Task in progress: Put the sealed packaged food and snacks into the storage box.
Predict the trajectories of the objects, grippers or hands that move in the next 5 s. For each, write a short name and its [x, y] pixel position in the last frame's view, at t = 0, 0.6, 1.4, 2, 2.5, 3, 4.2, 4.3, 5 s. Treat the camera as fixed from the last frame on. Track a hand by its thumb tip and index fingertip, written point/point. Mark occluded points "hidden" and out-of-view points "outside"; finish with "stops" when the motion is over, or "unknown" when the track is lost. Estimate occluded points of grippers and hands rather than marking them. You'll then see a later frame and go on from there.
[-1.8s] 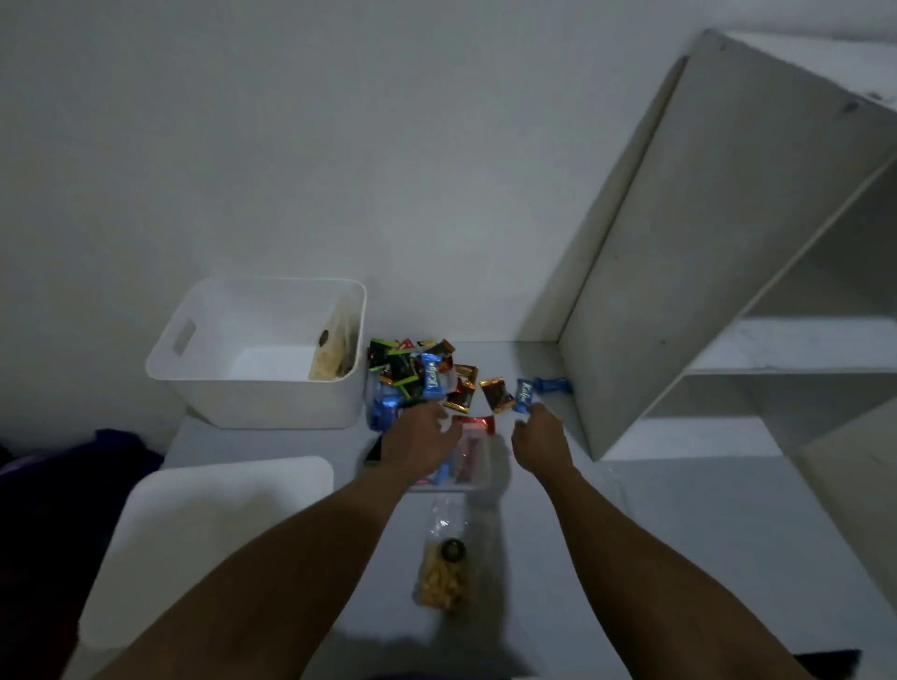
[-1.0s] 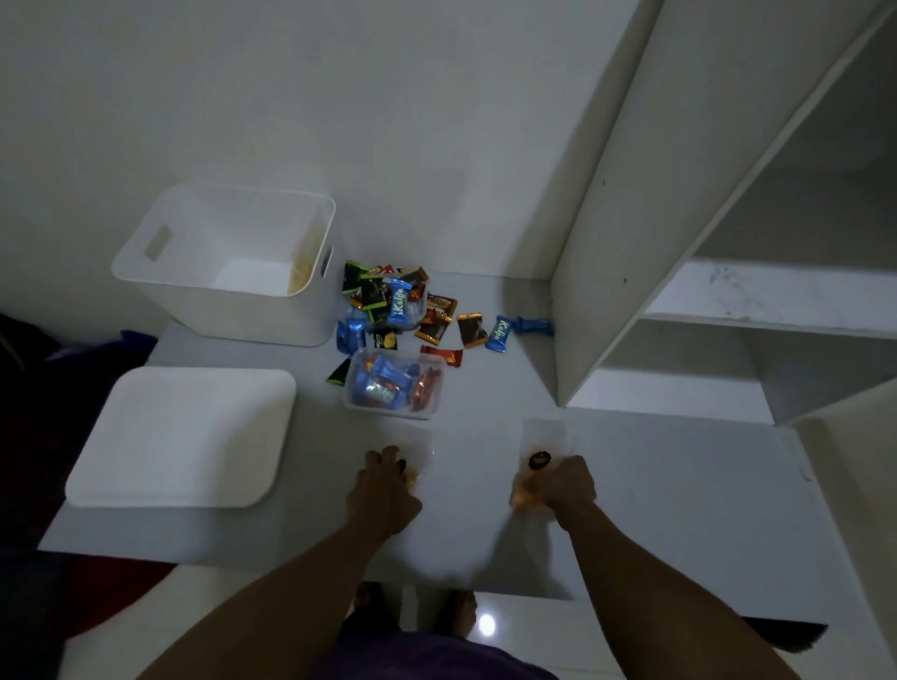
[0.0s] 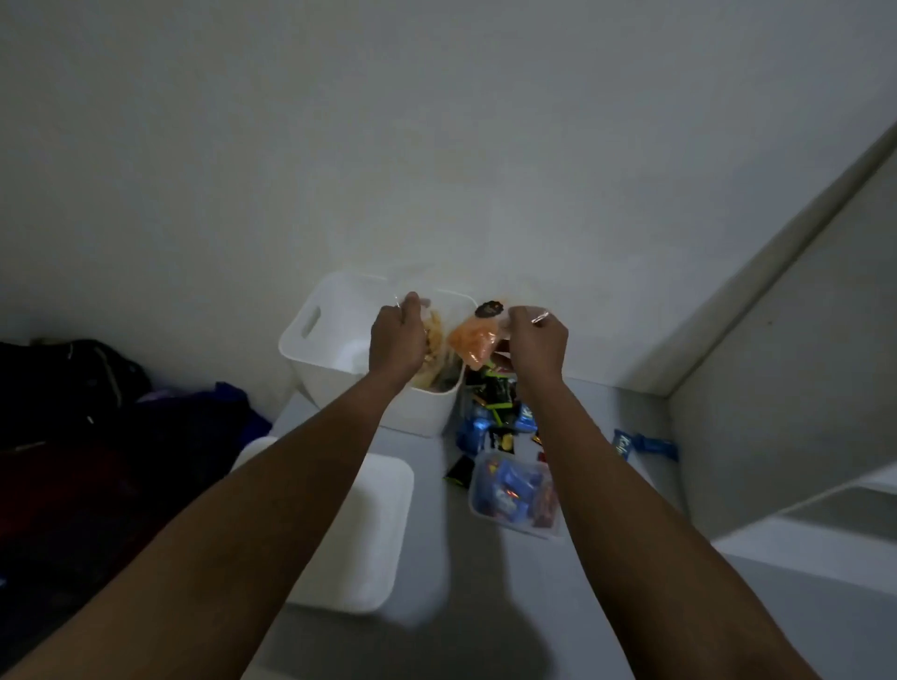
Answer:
clear bag of yellow snacks: [428, 336] [403, 379] [418, 394] hidden hidden hidden hidden hidden hidden
clear bag of orange snacks: [481, 334] [413, 371] [430, 373] hidden hidden hidden hidden hidden hidden
clear tub of blue and red snacks: [516, 492] [516, 492] [516, 492] [516, 492] [531, 499] [518, 506] [504, 541] [509, 543] [535, 486]
clear tub of light blue packets: [523, 407] [523, 407] [523, 407] [523, 407] [523, 407] [523, 407] [536, 498] [525, 510] [549, 463]
left hand: [407, 296]/[429, 304] [397, 349]/[398, 357] [420, 369]/[425, 384] [525, 350]/[526, 351] [534, 503]/[520, 456] [535, 509]/[498, 483] [498, 506]/[499, 521] [488, 495]/[498, 512] [543, 456]/[522, 413]
right hand: [512, 315]/[503, 319] [414, 343]/[416, 355] [430, 375]/[439, 367] [556, 397]/[550, 399] [537, 421]/[541, 431] [540, 416]/[538, 418] [561, 438]/[549, 440] [551, 448]/[538, 450] [577, 445]/[571, 434]

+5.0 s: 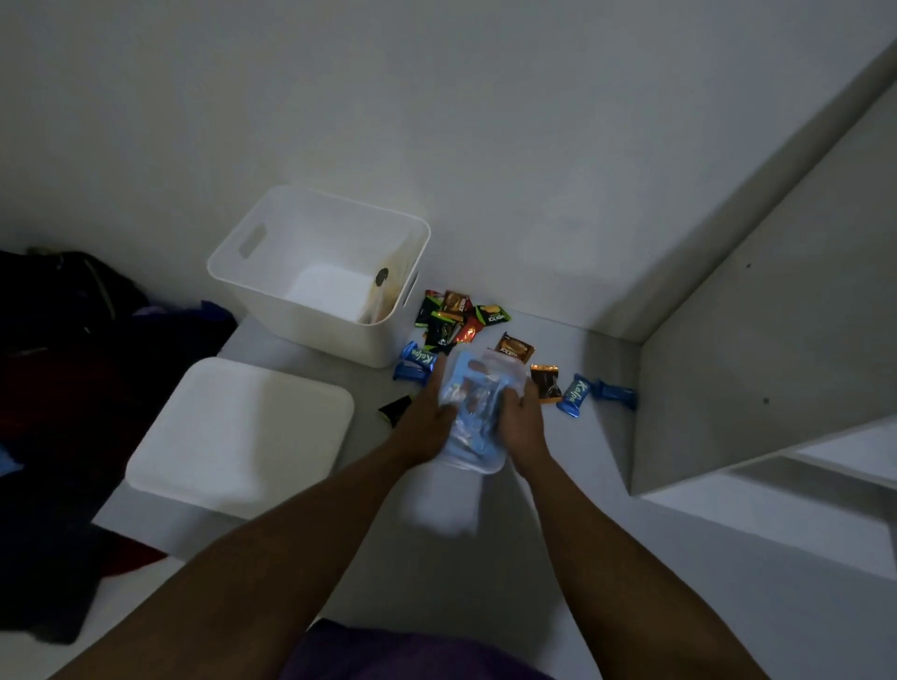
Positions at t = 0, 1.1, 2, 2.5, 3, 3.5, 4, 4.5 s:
clear tub of blue and red snacks: [462, 426] [316, 290] [312, 305] [305, 296] stops
clear tub of light blue packets: [476, 404] [317, 258] [305, 272] [290, 275] stops
handful of blue and green snack packets: [409, 381] [409, 381] [409, 381] [409, 381] [409, 381] [409, 381] [409, 381] [442, 379]
handful of red and brown snack packets: [540, 376] [540, 376] [540, 376] [540, 376] [540, 376] [540, 376] [540, 376] [506, 375]
left hand: [462, 397]/[448, 351] [297, 255]/[298, 217] [258, 236]/[258, 207] [260, 233]/[254, 208] [363, 202]/[365, 171] [481, 360]/[480, 332] [469, 405]/[434, 364] [469, 392]/[444, 388]
right hand: [509, 389]/[509, 376] [305, 266]/[359, 222] [299, 287]/[354, 244] [286, 281]/[346, 237] [401, 219]/[434, 205] [544, 356]/[557, 347] [546, 382]/[590, 359] [484, 402]/[506, 355]

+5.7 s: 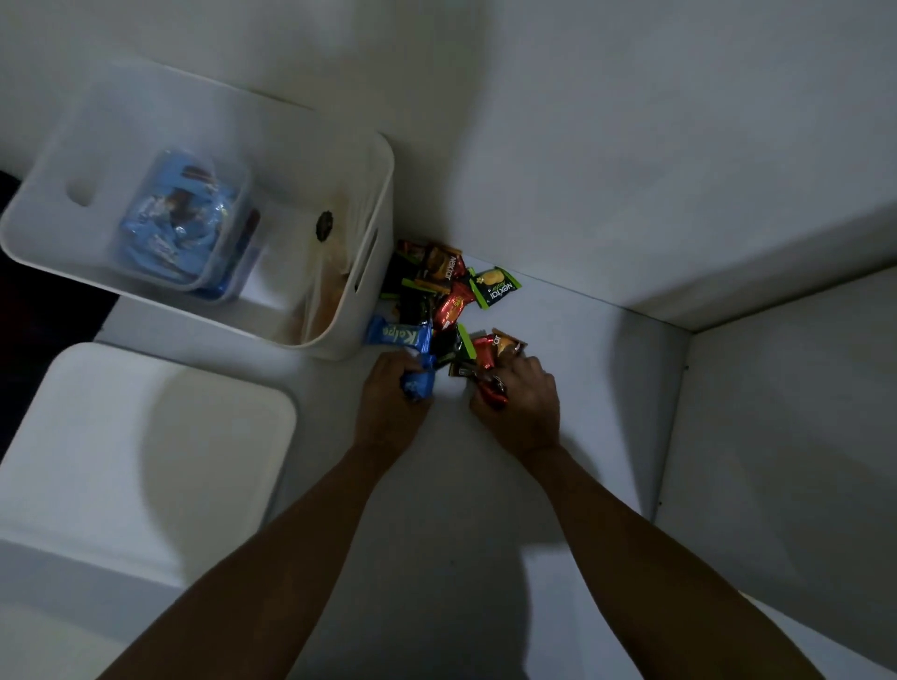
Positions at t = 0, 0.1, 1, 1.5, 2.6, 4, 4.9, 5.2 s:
handful of blue and green snack packets: [416, 381] [421, 392] [190, 152] [273, 271] hidden [264, 291] stops
handful of red and brown snack packets: [489, 372] [496, 373] [317, 99] [310, 179] [278, 227] stops
handful of red, black and blue snack packets: [411, 293] [411, 293] [411, 293] [411, 293] [411, 293] [414, 292] [420, 289] [438, 282]
handful of black-green and brown snack packets: [467, 301] [467, 301] [467, 301] [467, 301] [467, 301] [463, 314] [488, 339] [523, 342]
left hand: [427, 391]/[415, 369] [433, 403]/[421, 384] [194, 177]/[162, 166] [236, 306]/[239, 265] [306, 214]/[310, 185] [428, 337]/[422, 323] [438, 322]/[448, 281] [451, 325]/[460, 293]
right hand: [478, 386]/[486, 368] [480, 390]/[491, 369] [218, 113]/[259, 139] [228, 177]/[253, 200] [432, 148]/[429, 164] [432, 378]/[455, 290] [470, 361]/[476, 325] [492, 352]/[517, 333]

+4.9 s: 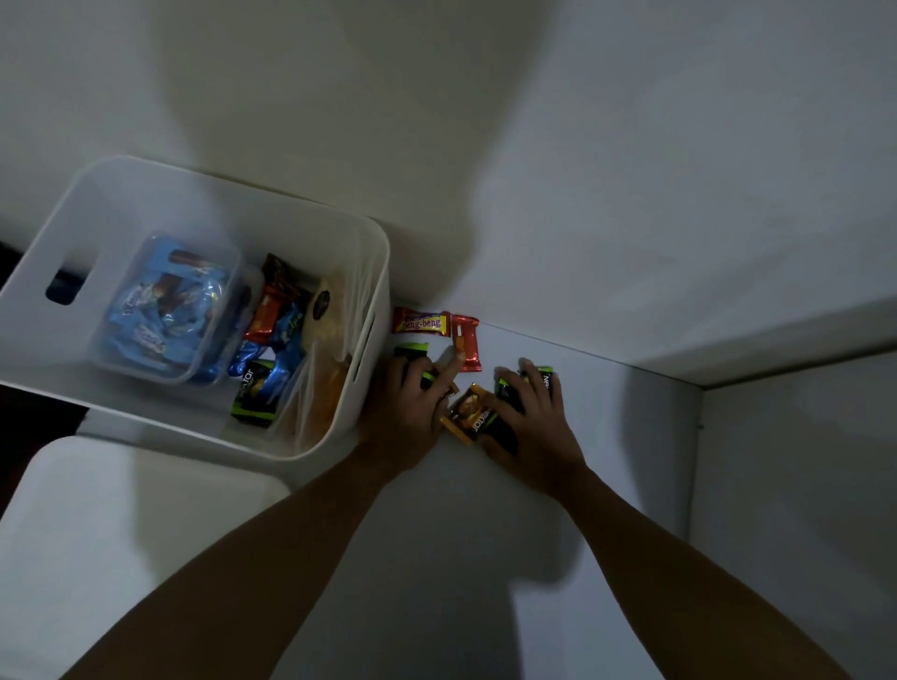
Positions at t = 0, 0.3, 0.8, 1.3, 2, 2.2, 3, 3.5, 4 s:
handful of red, black and blue snack packets: [423, 359] [441, 348] [448, 343] [448, 380] [450, 385] [448, 387] [452, 416] [378, 341] [245, 318]
handful of black-green and brown snack packets: [496, 407] [534, 408] [526, 402] [520, 398] [513, 390] [512, 394] [536, 429] [529, 321] [248, 191]
left hand: [444, 394]/[453, 351] [457, 395]/[465, 359] [476, 380]/[470, 339] [468, 386]/[451, 378] [457, 380]/[459, 376] [451, 384]/[453, 379] [461, 430]/[471, 415] [380, 375]/[375, 370] [229, 345]/[211, 345]
right hand: [479, 433]/[483, 392] [501, 422]/[526, 398] [486, 452]/[502, 384] [492, 417]/[512, 389] [496, 384]/[506, 373] [498, 383]/[507, 378] [512, 435]/[526, 429] [501, 336]/[521, 333] [169, 197]/[214, 232]

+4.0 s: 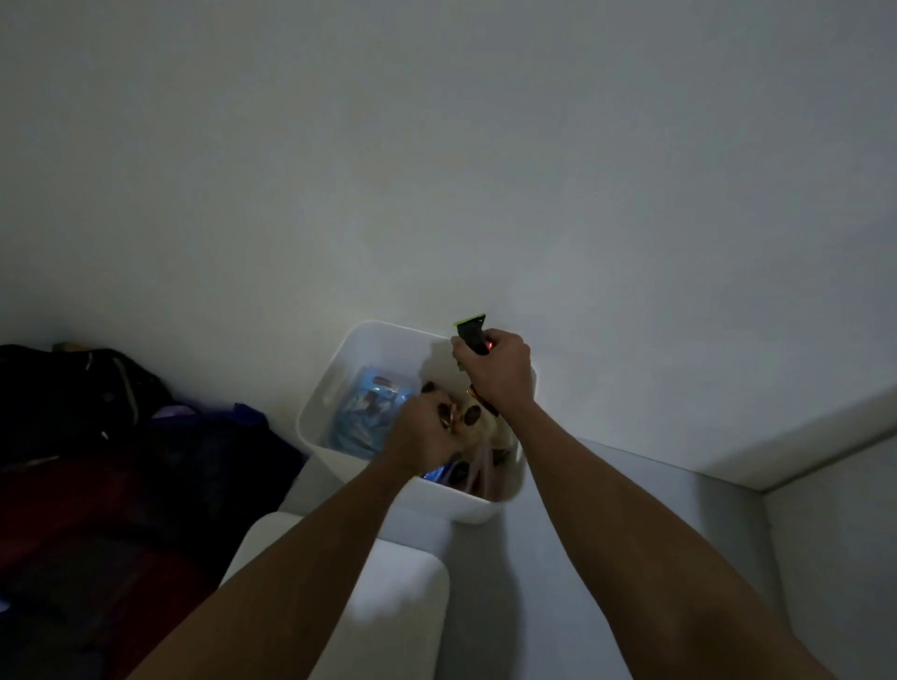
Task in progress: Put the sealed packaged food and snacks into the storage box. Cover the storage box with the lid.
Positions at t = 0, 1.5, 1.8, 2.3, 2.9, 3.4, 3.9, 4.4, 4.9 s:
handful of black-green and brown snack packets: [475, 338] [456, 411] [456, 411] [456, 411] [456, 411] [456, 411] hidden hidden hidden
white storage box lid: [343, 610] [343, 610] [343, 610] [343, 610] [323, 634] [346, 569] [384, 456] [430, 393] [431, 387]
left hand: [472, 421]/[453, 423] [411, 465]/[404, 431] [338, 574]/[333, 519] [232, 673]/[220, 586] outside/[230, 589] [232, 651]/[207, 532] [273, 512]/[229, 422] [330, 404]/[319, 367] [335, 390]/[322, 360]
right hand: [455, 339]/[465, 358] [493, 435]/[493, 429] [458, 569]/[458, 561] outside/[427, 677] outside/[425, 679] [353, 673]/[455, 647] [410, 546]/[511, 525] [473, 438]/[551, 431] [478, 417]/[546, 412]

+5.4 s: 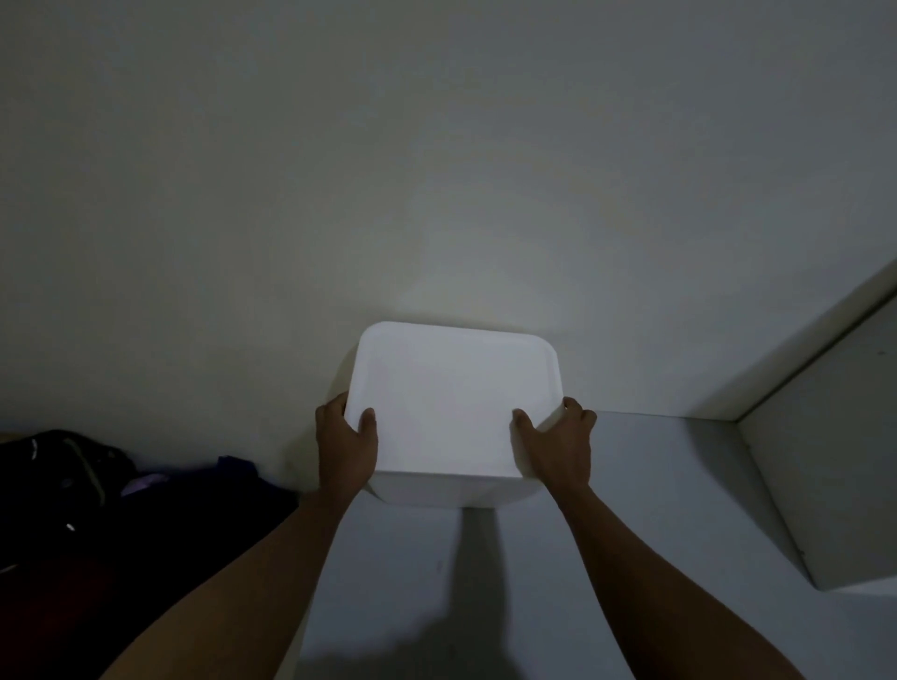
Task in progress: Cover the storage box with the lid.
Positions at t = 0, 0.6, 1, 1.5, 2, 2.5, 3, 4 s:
left hand: [368, 411]/[352, 399] [375, 410]/[346, 386] [373, 406]/[360, 392] [385, 342]/[373, 354] [381, 333]/[370, 357] [405, 347]/[388, 332] [454, 439]/[411, 388] [451, 456]/[421, 412]
right hand: [516, 411]/[562, 404] [524, 410]/[568, 392] [524, 413]/[565, 395] [542, 348]/[553, 370] [547, 343]/[538, 373] [529, 353]/[540, 350] [493, 427]/[524, 401] [491, 456]/[503, 451]

